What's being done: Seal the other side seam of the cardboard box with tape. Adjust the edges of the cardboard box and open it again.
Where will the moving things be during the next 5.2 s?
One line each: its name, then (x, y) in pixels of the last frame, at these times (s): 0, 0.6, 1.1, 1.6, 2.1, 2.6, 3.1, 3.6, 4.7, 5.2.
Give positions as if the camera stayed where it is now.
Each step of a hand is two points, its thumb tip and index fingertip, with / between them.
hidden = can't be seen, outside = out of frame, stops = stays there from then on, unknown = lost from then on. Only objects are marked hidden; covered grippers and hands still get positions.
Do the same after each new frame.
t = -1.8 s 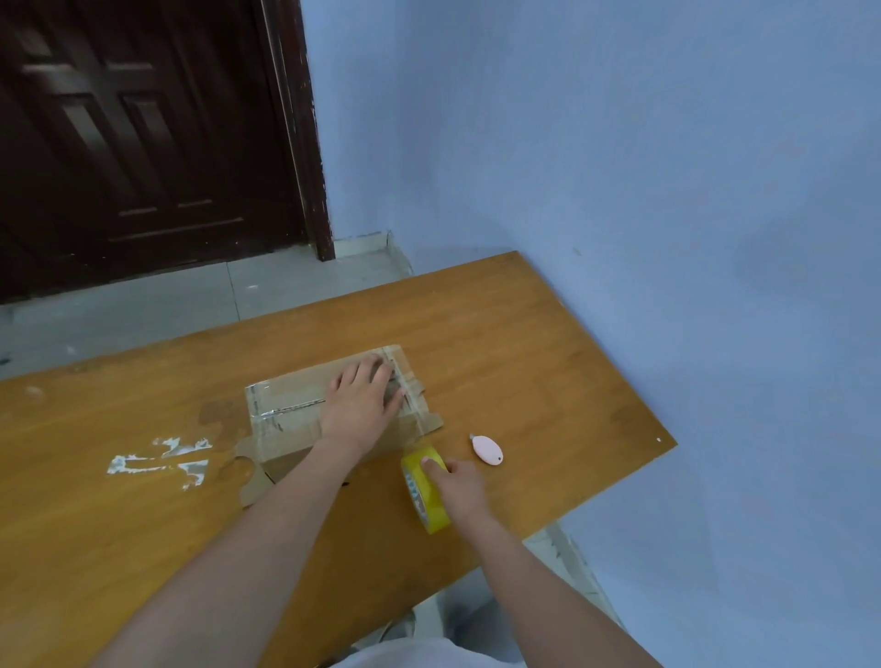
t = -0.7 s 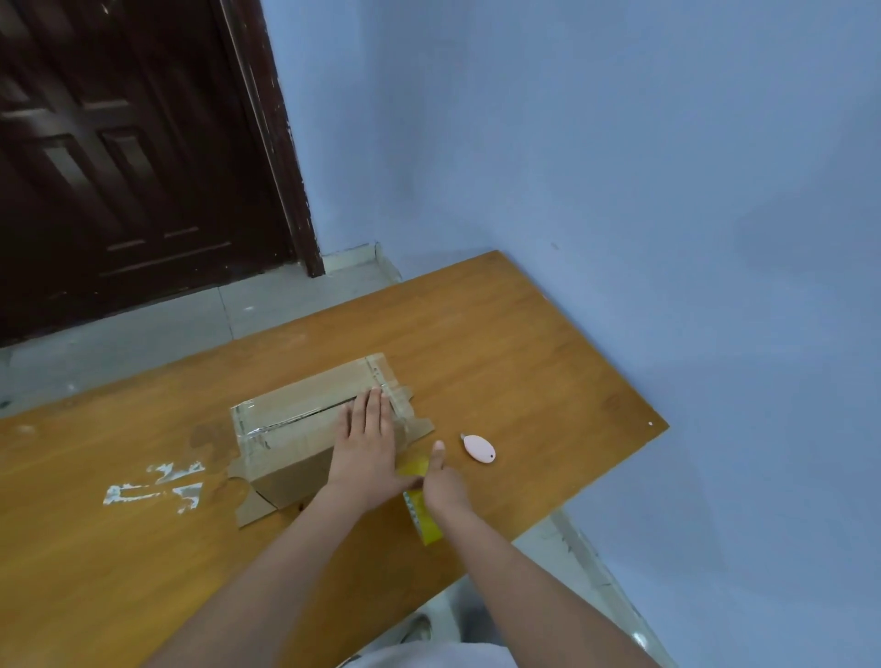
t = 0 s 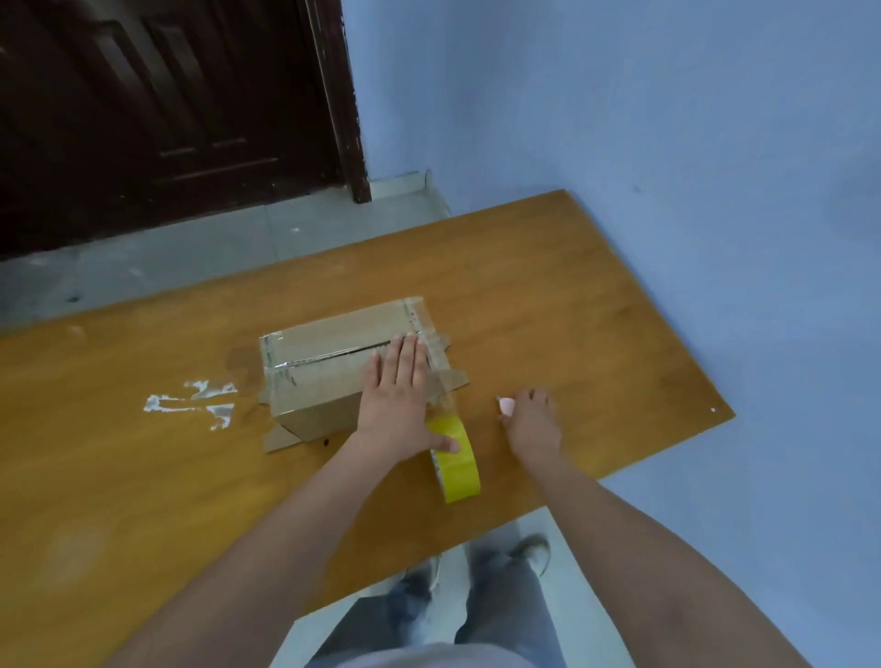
yellow tape roll: (453, 459) (451, 461) (450, 462) (449, 461) (452, 459) (451, 459) (452, 461) (451, 463) (493, 420) (553, 345)
small pink oval cutter: (511, 408) (479, 397) (465, 399) (462, 396) (503, 412) (503, 419) (503, 426) stops
left hand: (464, 440)/(414, 335) (464, 440)/(420, 336) (465, 436)/(421, 335) (463, 434)/(420, 334) (465, 434)/(419, 332) (463, 435)/(418, 334) (436, 381)/(421, 337) (429, 385)/(415, 351) (428, 371)/(417, 345) (434, 391)/(421, 354)
right hand: (501, 412)/(519, 398) (463, 404)/(468, 384) (449, 405)/(458, 390) (446, 398)/(459, 378) (491, 412)/(507, 397) (465, 412)/(458, 398) (441, 425)/(436, 420) (445, 426)/(441, 422) (495, 390)/(492, 383) (526, 344)/(510, 341)

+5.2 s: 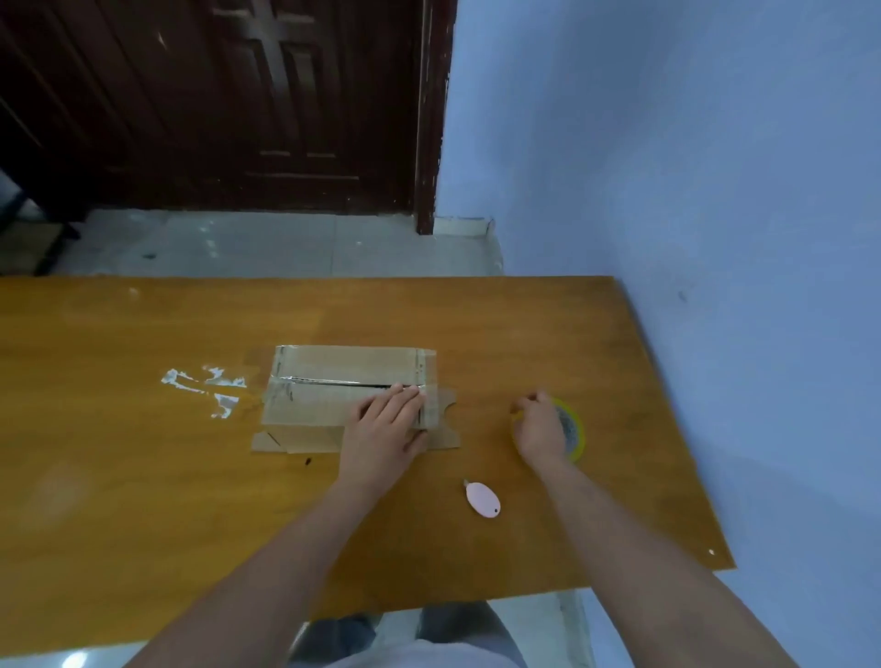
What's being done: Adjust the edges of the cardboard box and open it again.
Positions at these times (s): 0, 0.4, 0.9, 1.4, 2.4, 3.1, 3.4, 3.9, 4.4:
left hand: (421, 443)/(419, 404) (426, 442)/(418, 400) (387, 372)/(378, 338) (388, 375)/(380, 342) (390, 393)/(400, 357) stops
right hand: (528, 421)/(514, 413) (517, 429)/(504, 396) (430, 388)/(428, 373) (406, 387)/(421, 386) (439, 401)/(456, 382) (442, 389)/(450, 398) (435, 388)/(451, 393) (438, 389)/(450, 393) (444, 390)/(457, 401)

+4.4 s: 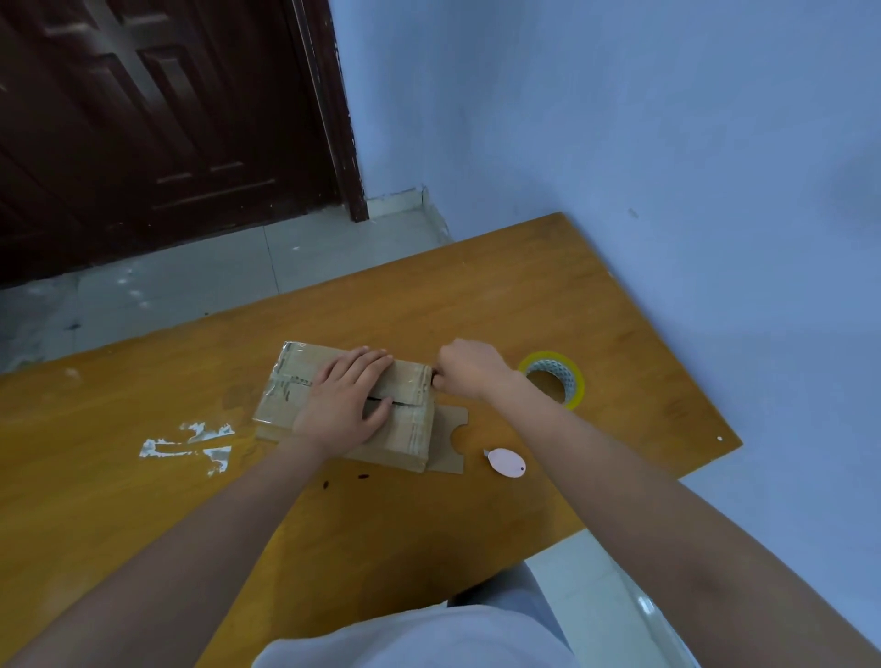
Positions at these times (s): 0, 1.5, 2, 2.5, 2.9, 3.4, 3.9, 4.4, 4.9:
brown cardboard box: (348, 406) (350, 418) (350, 419) (350, 419) (351, 418) (349, 417) (352, 420) (335, 350) (358, 311)
left hand: (391, 396)/(389, 358) (393, 400)/(381, 361) (393, 400)/(381, 361) (394, 399)/(381, 360) (394, 401)/(382, 363) (393, 397)/(381, 360) (266, 353)/(234, 369) (227, 300)/(248, 318) (274, 380)/(259, 361)
right hand: (440, 373)/(458, 380) (432, 465)/(431, 423) (452, 497)/(452, 483) (437, 448)/(436, 438) (433, 435)/(454, 427) (420, 440)/(437, 451) (444, 362)/(443, 390) (444, 282)/(410, 310) (442, 341)/(444, 301)

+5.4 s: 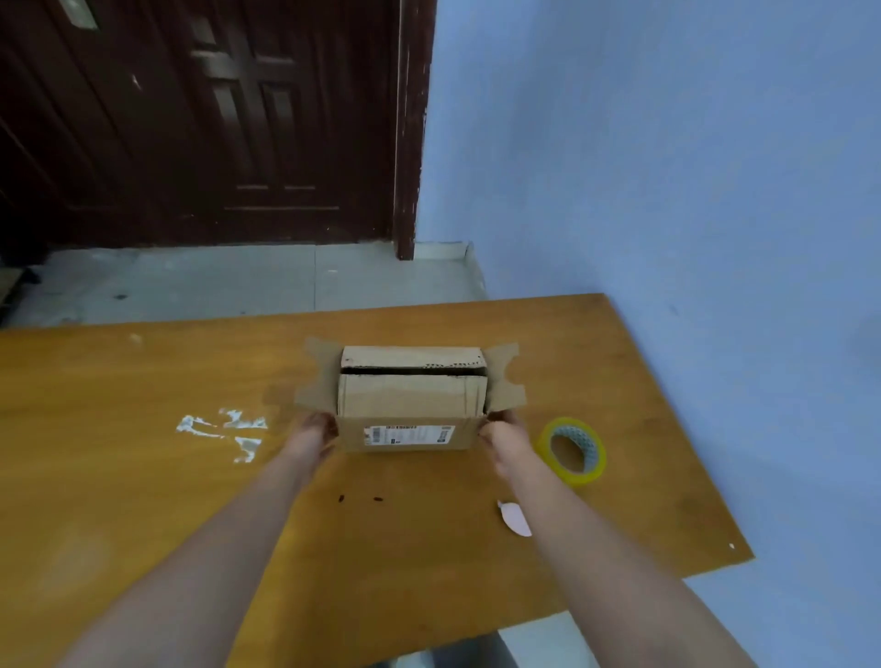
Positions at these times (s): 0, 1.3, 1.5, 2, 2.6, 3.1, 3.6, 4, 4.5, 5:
left hand: (328, 417)/(335, 411) (385, 421)/(412, 394) (397, 454)/(430, 418) (413, 409)/(407, 379) (371, 372)/(354, 364) (377, 390)/(361, 373) (371, 380)/(362, 383) (376, 394)/(360, 385) (377, 394)/(344, 343) (407, 413)/(374, 367)
right hand: (478, 436)/(479, 406) (440, 343)/(436, 341) (433, 346)/(430, 327) (464, 310)/(460, 317) (474, 338)/(467, 367) (481, 329)/(494, 306) (467, 341)/(474, 308) (459, 371)/(478, 318) (471, 381)/(466, 383) (473, 382)/(468, 359)

